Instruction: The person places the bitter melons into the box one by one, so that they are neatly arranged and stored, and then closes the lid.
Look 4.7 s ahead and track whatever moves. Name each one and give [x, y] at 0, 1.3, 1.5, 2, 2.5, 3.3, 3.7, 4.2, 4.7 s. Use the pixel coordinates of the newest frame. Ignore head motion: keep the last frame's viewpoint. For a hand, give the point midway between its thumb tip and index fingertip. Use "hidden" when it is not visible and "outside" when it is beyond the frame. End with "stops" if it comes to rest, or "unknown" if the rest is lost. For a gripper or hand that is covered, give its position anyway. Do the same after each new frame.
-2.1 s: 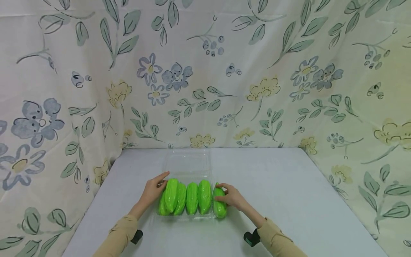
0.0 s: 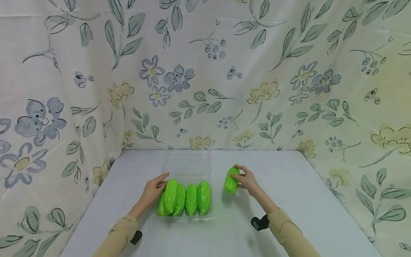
green bitter melon: [231, 181] [230, 178] [228, 180] [226, 183] [224, 184] [218, 187] [214, 189] [208, 191] [206, 194]
right hand: [233, 172] [231, 169] [229, 171] [227, 174] [223, 175] [215, 179] [211, 180] [206, 181] [203, 183]

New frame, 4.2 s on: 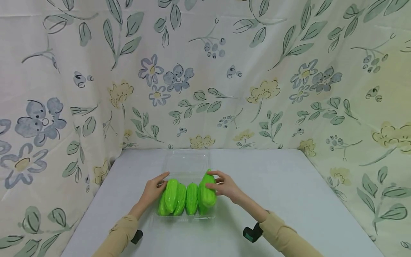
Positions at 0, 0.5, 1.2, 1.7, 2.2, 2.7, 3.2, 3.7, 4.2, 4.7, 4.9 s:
green bitter melon: [208, 191] [205, 192] [203, 195] [201, 195] [199, 195] [196, 196] [197, 199] [197, 202] [200, 194] stops
left hand: [167, 178] [167, 178] [167, 178] [167, 178] [167, 178] [167, 178] [167, 178] [167, 178] [165, 173] [157, 170] [159, 169]
right hand: [206, 181] [203, 182] [198, 187] [194, 188] [190, 189] [190, 189] [190, 188] [192, 187] [205, 176] [215, 170] [212, 171]

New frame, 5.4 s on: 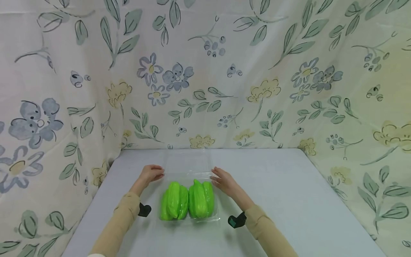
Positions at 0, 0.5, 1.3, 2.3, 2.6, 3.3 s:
clear plastic clamshell box: [189, 197] [197, 195] [198, 198] [198, 197] [199, 195] [208, 179]
left hand: [161, 171] [166, 176] [164, 188] [167, 224] [168, 221] [182, 195]
right hand: [214, 170] [225, 169] [224, 183] [229, 216] [228, 218] [234, 197]

